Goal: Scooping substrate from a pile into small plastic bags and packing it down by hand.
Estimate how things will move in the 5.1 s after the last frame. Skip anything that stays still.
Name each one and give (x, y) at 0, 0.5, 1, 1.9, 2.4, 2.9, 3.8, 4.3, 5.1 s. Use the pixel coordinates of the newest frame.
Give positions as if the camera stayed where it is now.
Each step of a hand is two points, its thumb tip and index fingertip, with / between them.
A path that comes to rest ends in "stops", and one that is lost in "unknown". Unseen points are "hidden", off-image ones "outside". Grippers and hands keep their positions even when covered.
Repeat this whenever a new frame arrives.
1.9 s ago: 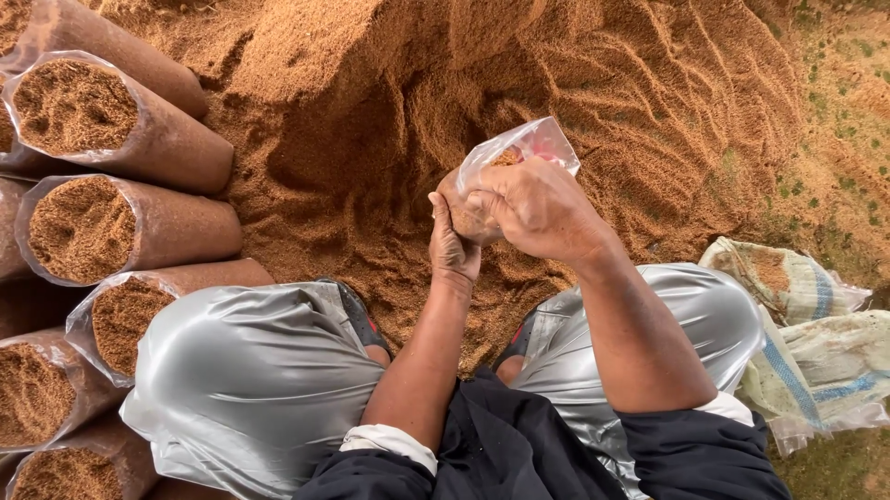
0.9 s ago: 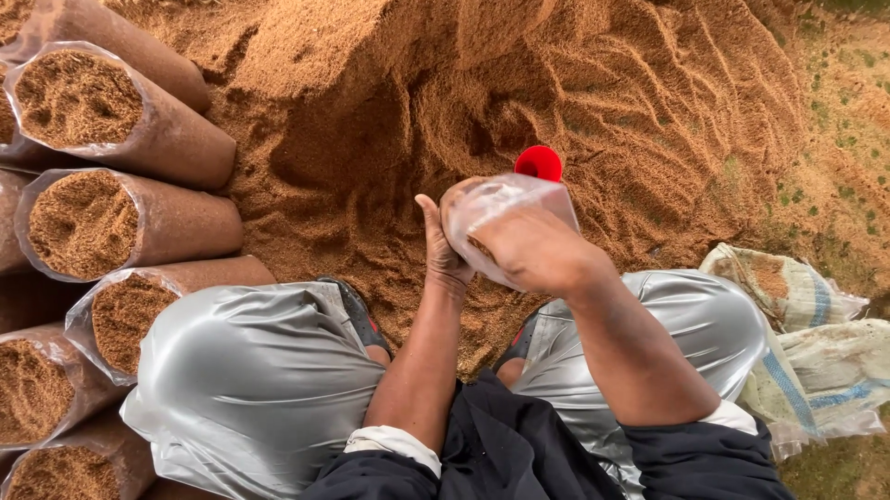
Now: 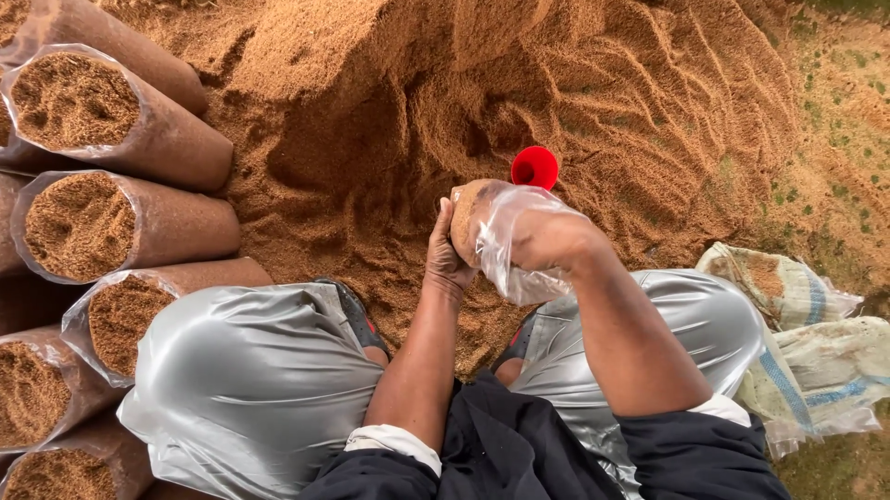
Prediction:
small clear plastic bag of substrate: (498, 232) (487, 201) (493, 230) (478, 221) (453, 231) (453, 224) (464, 226) (463, 225) (468, 202)
red plastic funnel scoop: (534, 168) (534, 168) (534, 168) (534, 168) (534, 168) (534, 168) (534, 168) (533, 168) (582, 102)
left hand: (443, 200)/(473, 196) (433, 207)/(458, 208) (437, 199)/(472, 205) (411, 203)/(453, 190) (401, 217)/(448, 204) (390, 227)/(409, 243) (443, 228)/(447, 231) (435, 231)/(442, 205) (442, 205)/(445, 176)
right hand: (514, 250)/(486, 217) (480, 218)/(460, 211) (487, 245)/(468, 225) (471, 233)/(470, 242) (457, 241)/(460, 243) (484, 211)/(487, 212) (481, 189)/(478, 190) (529, 164)/(564, 154) (586, 132)/(601, 113)

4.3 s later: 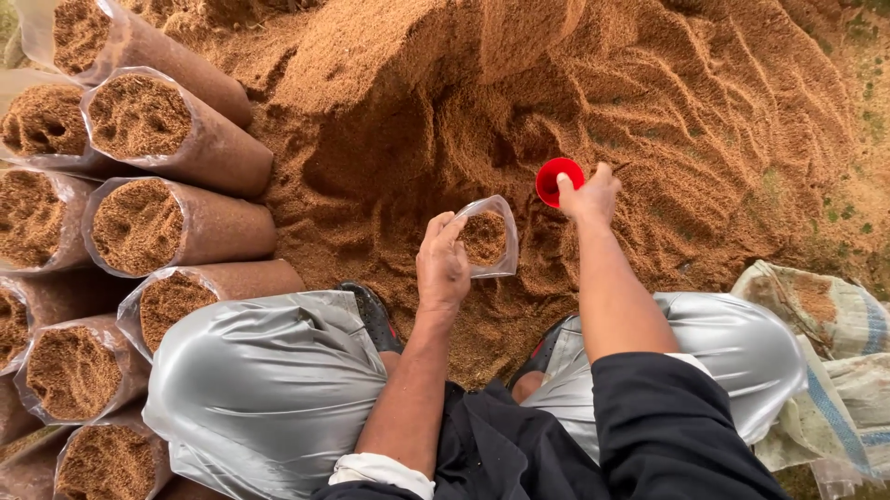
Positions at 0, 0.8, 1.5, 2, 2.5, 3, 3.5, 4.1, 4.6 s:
small clear plastic bag of substrate: (485, 237) (490, 216) (495, 196) (496, 211) (498, 197) (503, 205) (494, 212) (447, 211) (404, 186)
red plastic funnel scoop: (559, 182) (613, 119) (596, 46) (537, 88) (532, 107) (531, 149) (504, 167) (510, 200) (466, 167)
left hand: (458, 243)/(466, 218) (465, 218)/(469, 190) (471, 195)/(477, 169) (471, 213)/(474, 179) (474, 199)/(476, 164) (479, 183)/(481, 149) (469, 208)/(469, 168) (426, 228)/(415, 187) (387, 214)/(370, 165)
right hand: (557, 177)/(594, 167) (618, 145)/(634, 126) (587, 65)/(609, 34) (525, 107)/(539, 71) (539, 116)/(542, 104) (533, 164)/(546, 133) (516, 194)/(523, 152) (510, 191)/(532, 197) (458, 152)/(478, 171)

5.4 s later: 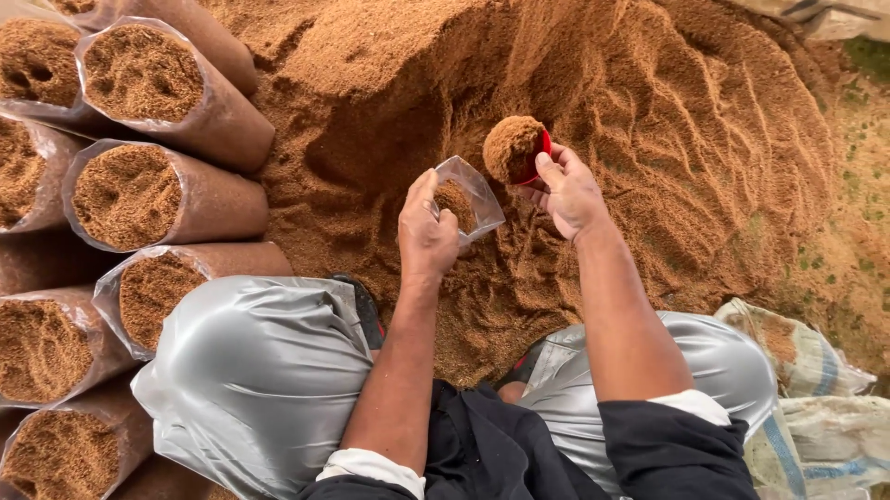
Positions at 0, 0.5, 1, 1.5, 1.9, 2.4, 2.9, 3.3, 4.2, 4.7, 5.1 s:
small clear plastic bag of substrate: (463, 201) (456, 216) (453, 205) (459, 215) (485, 227) (522, 245) (519, 241) (521, 238) (513, 248) (505, 251) (512, 249)
red plastic funnel scoop: (527, 153) (468, 188) (533, 159) (521, 183) (532, 186) stops
left hand: (443, 218)/(434, 174) (437, 220)/(429, 175) (430, 221)/(418, 175) (437, 231)/(431, 185) (458, 245)/(458, 196) (491, 255)/(505, 222) (490, 257)/(509, 223) (497, 230)/(501, 238) (490, 271)/(477, 246) (481, 273)/(469, 240) (483, 269)/(476, 237)
right hand: (539, 154)/(535, 149) (472, 215)/(482, 176) (533, 164)/(559, 154) (522, 171)/(526, 180) (525, 230)/(518, 227) (548, 248)/(526, 240) (506, 284)/(501, 273) (519, 270)/(497, 251) (524, 284)/(502, 282) (514, 270)/(493, 269) (494, 267)/(470, 254)

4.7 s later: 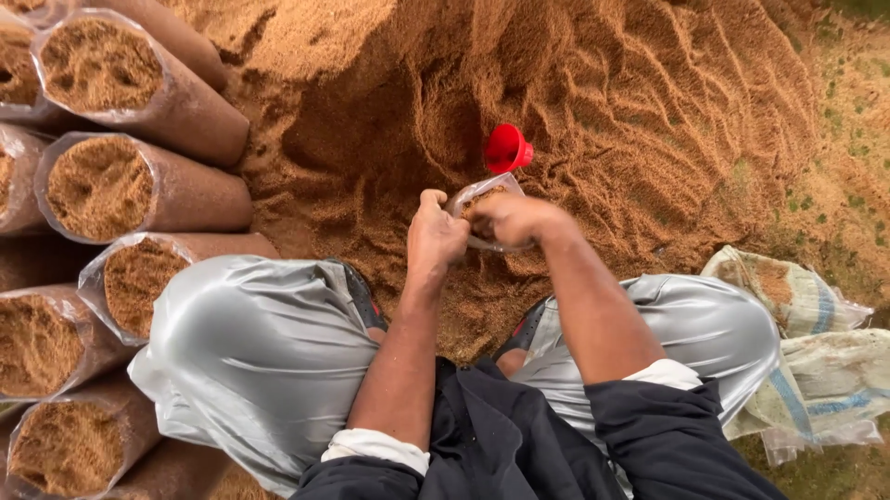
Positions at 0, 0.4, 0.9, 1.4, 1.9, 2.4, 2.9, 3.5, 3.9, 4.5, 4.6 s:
small clear plastic bag of substrate: (485, 207) (493, 205) (490, 206) (491, 214) (486, 208) (485, 215) (487, 214) (485, 215) (488, 212) (510, 204) (514, 202)
left hand: (461, 228)/(447, 198) (462, 223)/(453, 193) (467, 232)/(449, 199) (466, 213)/(458, 202) (524, 223)/(534, 224) (512, 218)/(510, 221) (500, 193)/(508, 196) (513, 219)/(519, 217) (513, 225)/(505, 224) (504, 213)/(514, 219) (499, 197)/(509, 203)
right hand: (497, 227)/(477, 228) (478, 228)/(453, 218) (500, 244)/(481, 246) (510, 227)/(483, 215) (530, 211)/(534, 214) (535, 211)/(531, 217) (533, 194)/(532, 211) (535, 190)/(532, 208) (531, 188)/(532, 202) (542, 183)/(540, 189) (543, 176)/(539, 181)

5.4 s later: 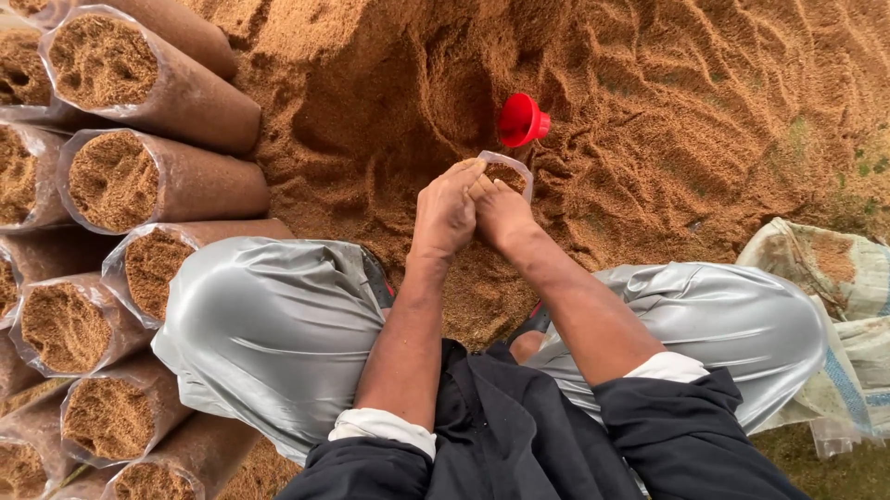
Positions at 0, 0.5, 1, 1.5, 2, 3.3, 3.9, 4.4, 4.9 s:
small clear plastic bag of substrate: (502, 182) (504, 180) (493, 202) (495, 195) (499, 191) (490, 182) (479, 167) (491, 155) (489, 164)
red plastic funnel scoop: (523, 121) (523, 121) (523, 121) (523, 121) (523, 121) (549, 92) (509, 58) (536, 65) (519, 131)
left hand: (468, 191)/(489, 164) (459, 193)/(479, 158) (460, 203)/(437, 179) (461, 219)/(447, 191) (458, 219)/(451, 190) (469, 208)/(444, 188) (460, 187)/(444, 175) (467, 167)/(453, 160) (466, 161)/(449, 159)
right hand: (473, 204)/(474, 207) (482, 204)/(479, 178) (494, 208)/(485, 201) (474, 229)/(471, 230) (469, 197)/(482, 201) (535, 99)/(563, 88) (497, 63)/(517, 55) (541, 73)/(545, 66) (519, 152)/(539, 108)

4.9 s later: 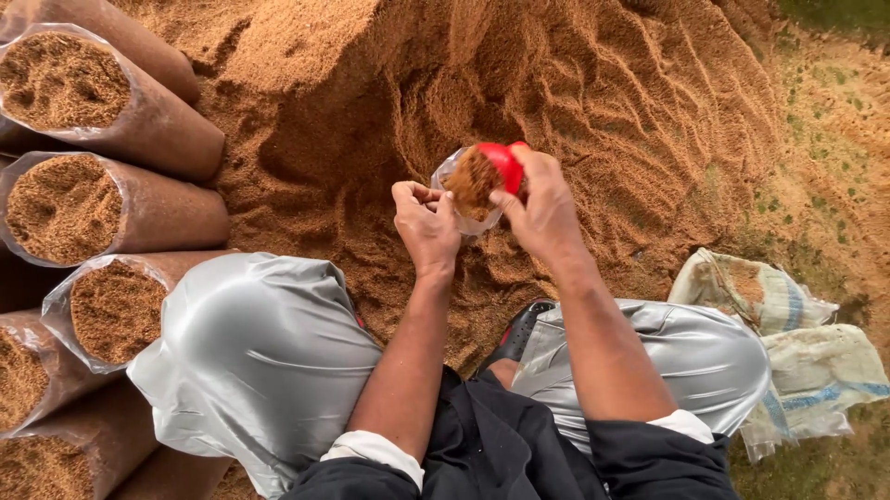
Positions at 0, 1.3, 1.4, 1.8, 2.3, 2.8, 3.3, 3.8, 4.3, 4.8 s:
small clear plastic bag of substrate: (466, 199) (457, 187) (458, 186) (458, 196) (466, 197) (460, 207) (459, 238) (453, 236) (459, 224) (465, 223)
red plastic funnel scoop: (495, 169) (488, 74) (480, 78) (484, 97) (506, 146) (483, 172) (498, 200) (493, 206) stops
left hand: (444, 195)/(429, 193) (433, 191)/(422, 190) (434, 192)/(422, 191) (432, 201)/(425, 195) (442, 192)/(446, 179) (437, 203)/(436, 192) (435, 235)/(421, 232) (433, 238)/(434, 252) (438, 219)/(436, 216) (442, 205)/(445, 207)
right hand: (496, 188)/(513, 150) (486, 97)/(500, 69) (475, 100)/(488, 73) (482, 107)/(487, 97) (515, 157)/(522, 134) (496, 195)/(503, 158) (500, 206)/(519, 201) (453, 253)/(446, 257) (476, 284)/(451, 238) (457, 268)/(448, 230)

